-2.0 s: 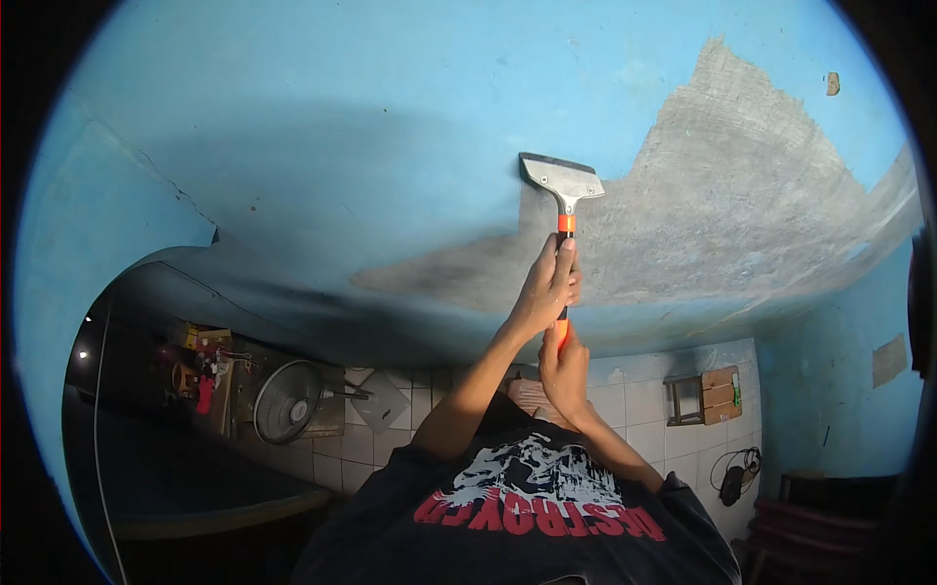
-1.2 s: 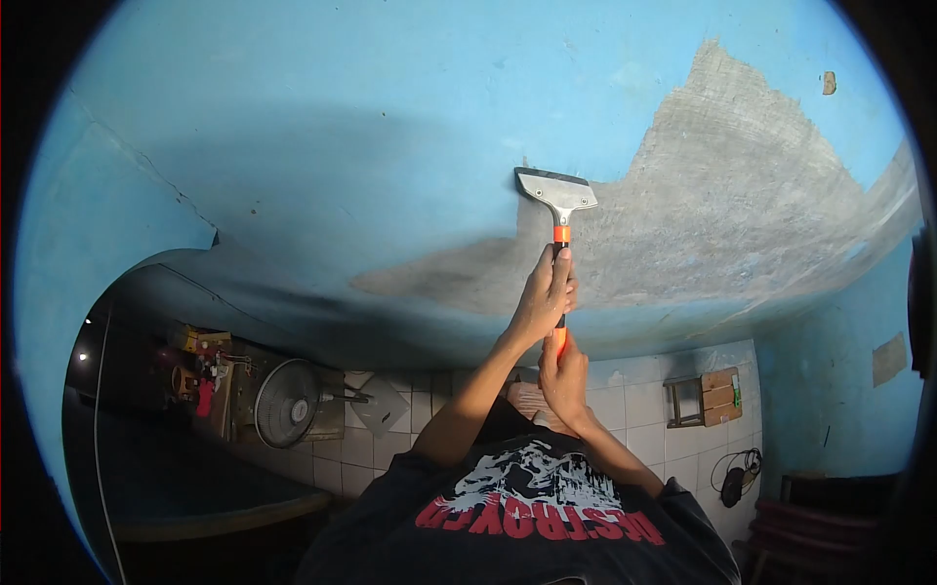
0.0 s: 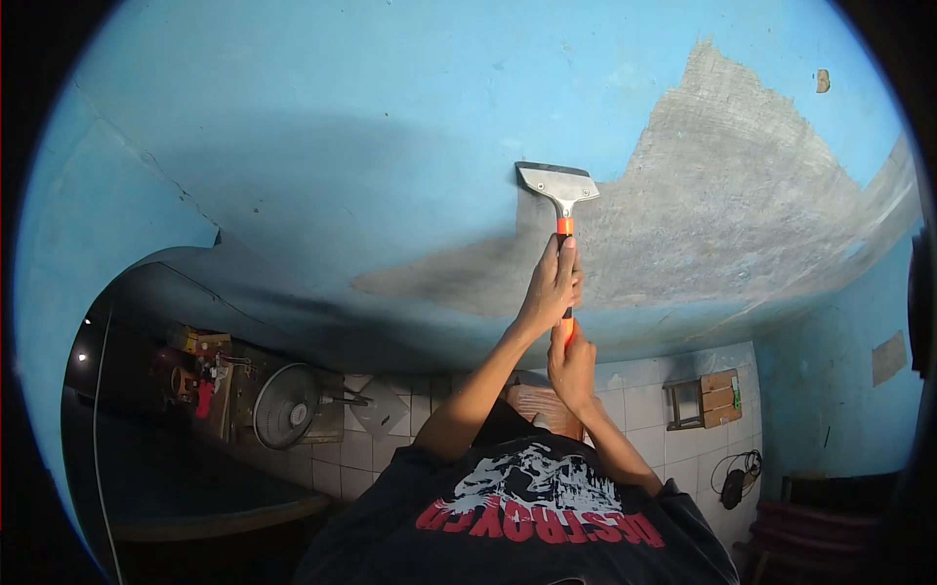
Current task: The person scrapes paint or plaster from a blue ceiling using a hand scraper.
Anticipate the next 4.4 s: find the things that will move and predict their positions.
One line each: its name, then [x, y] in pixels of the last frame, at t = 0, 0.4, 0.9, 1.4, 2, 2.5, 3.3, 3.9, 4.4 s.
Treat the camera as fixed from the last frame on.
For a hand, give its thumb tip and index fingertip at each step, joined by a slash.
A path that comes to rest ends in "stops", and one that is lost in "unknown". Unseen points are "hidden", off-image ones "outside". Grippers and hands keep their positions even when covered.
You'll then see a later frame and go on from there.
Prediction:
metal scraper with orange and black handle: [565, 228] [564, 221] [563, 235] [561, 253] [563, 252] [564, 230] [563, 246] [562, 236] [560, 231]
left hand: [572, 245]/[574, 266] [570, 239]/[572, 262] [567, 251]/[579, 264] [567, 268]/[577, 281] [566, 272]/[580, 276] [568, 251]/[585, 253] [566, 259]/[583, 263] [565, 253]/[581, 256] [564, 248]/[579, 251]
right hand: [556, 327]/[558, 337] [555, 324]/[553, 339] [554, 329]/[552, 350] [552, 344]/[550, 364] [552, 354]/[545, 356] [559, 339]/[557, 342] [555, 350]/[555, 353] [550, 344]/[551, 346] [550, 337]/[549, 339]

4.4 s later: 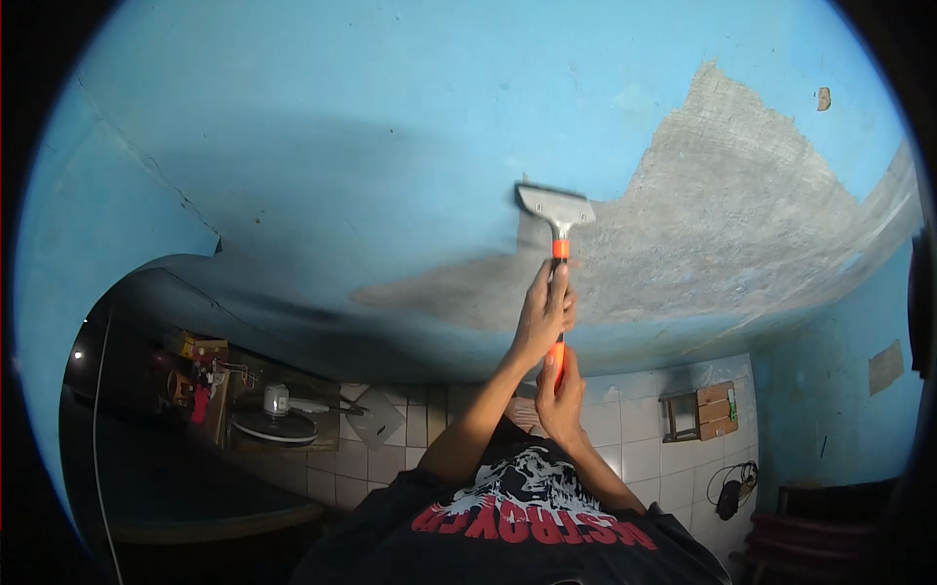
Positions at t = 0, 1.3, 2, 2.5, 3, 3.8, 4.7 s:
metal scraper with orange and black handle: [561, 250] [567, 249] [554, 288] [545, 310] [545, 315] [547, 307] [549, 308]
left hand: [565, 267]/[579, 270] [574, 268]/[589, 269] [557, 299]/[565, 304] [544, 315]/[551, 324] [543, 319]/[551, 329] [550, 310]/[555, 320] [551, 315]/[554, 319]
right hand: [549, 355]/[548, 356] [562, 358]/[562, 354] [556, 372]/[556, 377] [541, 379]/[540, 392] [538, 382]/[541, 387] [542, 375]/[545, 376] [538, 374]/[540, 376]

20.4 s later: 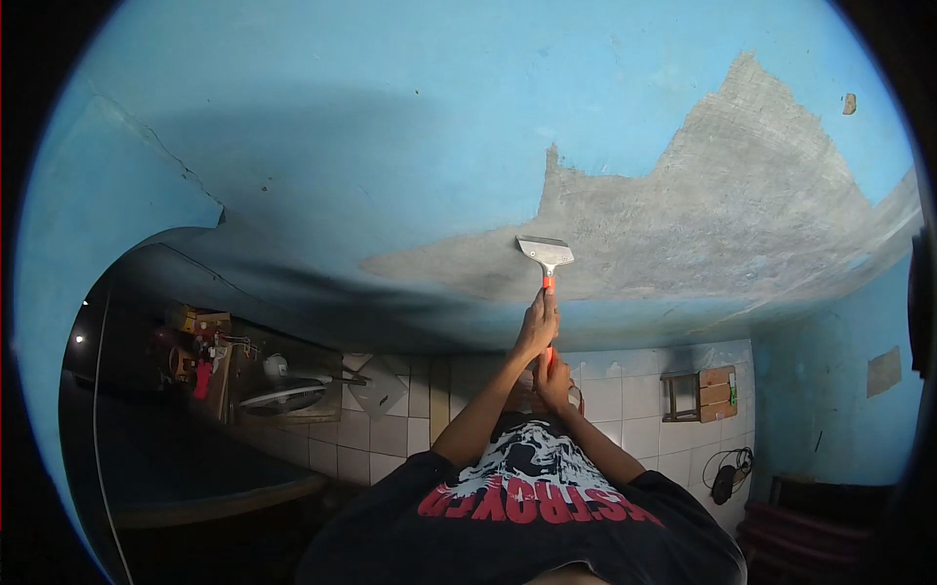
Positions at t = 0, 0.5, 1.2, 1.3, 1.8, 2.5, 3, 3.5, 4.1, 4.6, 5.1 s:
metal scraper with orange and black handle: [549, 284] [555, 268] [554, 273] [553, 274] [554, 282] [547, 282] [550, 274] [550, 273] [557, 266] [551, 270] [549, 278]
left hand: [552, 286]/[554, 304] [558, 276]/[557, 294] [556, 278]/[558, 298] [555, 279]/[558, 299] [559, 284]/[560, 303] [551, 283]/[553, 303] [551, 280]/[554, 299] [554, 278]/[556, 297] [559, 277]/[561, 284] [553, 276]/[556, 291] [555, 280]/[557, 297]

